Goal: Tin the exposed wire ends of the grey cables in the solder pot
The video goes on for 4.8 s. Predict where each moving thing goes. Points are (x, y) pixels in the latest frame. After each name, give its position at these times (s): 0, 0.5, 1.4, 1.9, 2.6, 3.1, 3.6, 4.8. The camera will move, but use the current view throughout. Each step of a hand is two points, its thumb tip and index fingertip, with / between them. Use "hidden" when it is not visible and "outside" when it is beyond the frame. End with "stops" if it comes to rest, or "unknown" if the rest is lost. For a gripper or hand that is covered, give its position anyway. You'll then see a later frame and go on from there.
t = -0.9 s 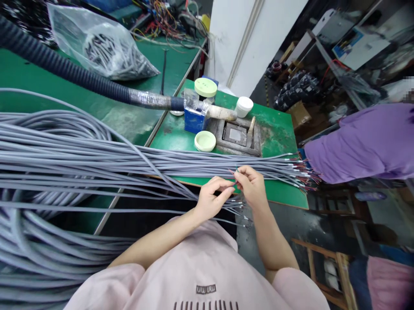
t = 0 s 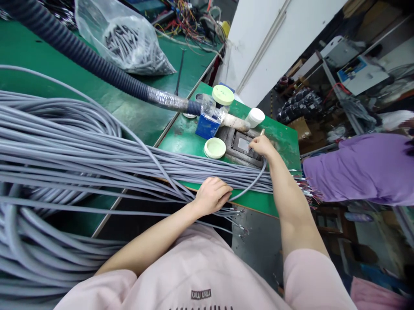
grey cable with exposed wire ends: hidden hidden hidden (298, 219) (263, 232) (246, 223) (240, 218) (241, 210)
left hand: (230, 194)/(233, 191) (229, 194)/(233, 191) (239, 191)/(237, 190) (243, 212)/(243, 208) (260, 226)/(252, 220) (239, 208)/(235, 204) (232, 202)/(230, 198) (235, 191)/(232, 192)
right hand: (250, 145)/(250, 149) (251, 146)/(250, 148) (247, 224)/(240, 216) (337, 217)/(324, 210) (263, 241)/(261, 248) (244, 225)/(238, 230) (240, 221)/(231, 226) (240, 211)/(232, 216)

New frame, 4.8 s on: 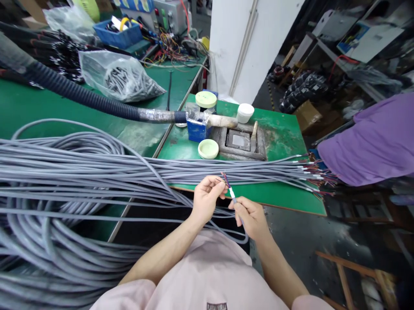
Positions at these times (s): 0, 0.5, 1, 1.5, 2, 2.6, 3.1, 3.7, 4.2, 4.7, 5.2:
grey cable with exposed wire ends: (235, 201) (234, 200) (234, 200) (266, 239) (296, 207) (261, 213) (246, 188) (245, 186) (263, 169) stops
left hand: (225, 183)/(223, 185) (226, 185)/(226, 182) (229, 182)/(226, 186) (266, 218)/(270, 215) (288, 201)/(286, 202) (249, 187)/(248, 180) (215, 181)/(218, 180) stops
right hand: (235, 203)/(229, 210) (232, 203)/(228, 205) (232, 203)/(231, 208) (269, 209)/(257, 211) (288, 205)/(287, 198) (258, 177)/(255, 182) (214, 143)/(217, 148) (213, 144)/(215, 148) (244, 137)/(246, 142) stops

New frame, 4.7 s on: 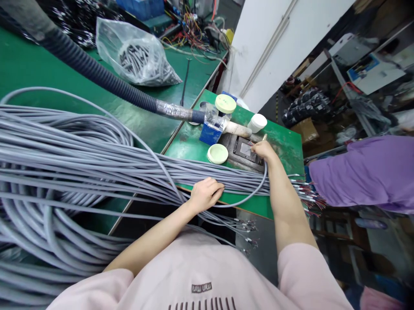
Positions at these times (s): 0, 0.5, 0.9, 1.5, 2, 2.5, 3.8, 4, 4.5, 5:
grey cable with exposed wire ends: (263, 180) (264, 180) (265, 179) (264, 217) (263, 209) (250, 204) (244, 227) (242, 228) (240, 229) (235, 225)
left hand: (222, 189)/(224, 188) (222, 189)/(224, 188) (222, 189)/(224, 188) (223, 190)/(226, 189) (247, 207)/(244, 203) (249, 199)/(245, 198) (250, 215)/(248, 218) (248, 217)/(247, 221) (249, 217)/(246, 221) (244, 213)/(241, 217)
right hand: (251, 149)/(251, 152) (251, 149)/(252, 152) (252, 148)/(253, 151) (258, 185)/(259, 196) (253, 199)/(253, 208) (250, 201)/(247, 203) (242, 200)/(240, 201) (242, 198)/(241, 203) (265, 185)/(261, 191) (243, 196)/(242, 204)

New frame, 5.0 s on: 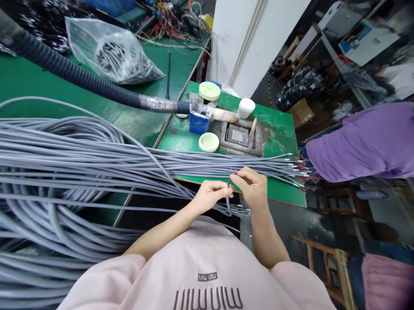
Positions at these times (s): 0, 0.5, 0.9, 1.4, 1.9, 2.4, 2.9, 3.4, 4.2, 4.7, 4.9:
grey cable with exposed wire ends: (228, 202) (226, 202) (225, 212) (222, 202) (225, 196) (267, 158) (242, 151) (236, 150) (256, 145) (253, 144) (268, 151)
left hand: (234, 191)/(233, 196) (229, 186)/(230, 192) (232, 195)/(236, 199) (224, 184)/(230, 189) (223, 170)/(226, 176) (208, 168)/(208, 159) (203, 167)/(203, 157) stops
right hand: (232, 176)/(233, 183) (233, 175)/(231, 178) (229, 179)/(226, 180) (229, 172)/(231, 175) (228, 191)/(219, 189) (247, 133)/(241, 130) (217, 126)/(215, 128) (213, 125)/(212, 129) (252, 123)/(249, 124) (249, 123)/(246, 125) (256, 130)/(252, 128)

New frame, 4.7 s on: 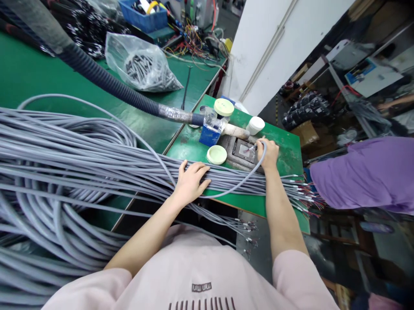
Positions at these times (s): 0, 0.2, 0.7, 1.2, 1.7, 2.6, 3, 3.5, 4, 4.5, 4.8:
grey cable with exposed wire ends: (261, 161) (276, 171) (240, 218) (239, 226) (239, 234) hidden hidden hidden hidden hidden hidden
grey cable with exposed wire ends: hidden hidden hidden hidden hidden (238, 228) (290, 213) (238, 217) stops
left hand: (210, 179)/(211, 169) (211, 179)/(212, 170) (234, 204)/(239, 207) (235, 210)/(240, 212) (236, 211)/(239, 218) (233, 181)/(232, 180) (236, 209)/(236, 210) (242, 201)/(240, 201) (239, 200)/(239, 199) (235, 190)/(231, 193) (236, 194)/(231, 193)
right hand: (259, 141)/(256, 142) (266, 150)/(262, 147) (243, 229)/(232, 226) (242, 236)/(231, 238) (242, 241)/(230, 242) (234, 226)/(229, 224) (318, 211)/(307, 202) (235, 234)/(227, 233) (240, 217)/(232, 225) stops

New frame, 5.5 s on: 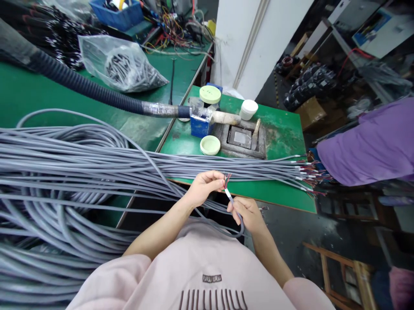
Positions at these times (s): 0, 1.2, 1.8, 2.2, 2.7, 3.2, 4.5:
grey cable with exposed wire ends: (234, 204) (244, 191) (241, 189) (243, 193) (246, 182) (251, 176) (261, 171)
left hand: (227, 182)/(224, 184) (234, 185)/(230, 189) (228, 183)/(224, 185) (209, 167)/(209, 166) (203, 165)/(205, 160) stops
right hand: (233, 201)/(228, 212) (237, 188)/(231, 182) (232, 182)/(226, 181) (226, 153)/(227, 162) (213, 140)/(216, 144) (223, 135)/(228, 141) (247, 135)/(249, 138)

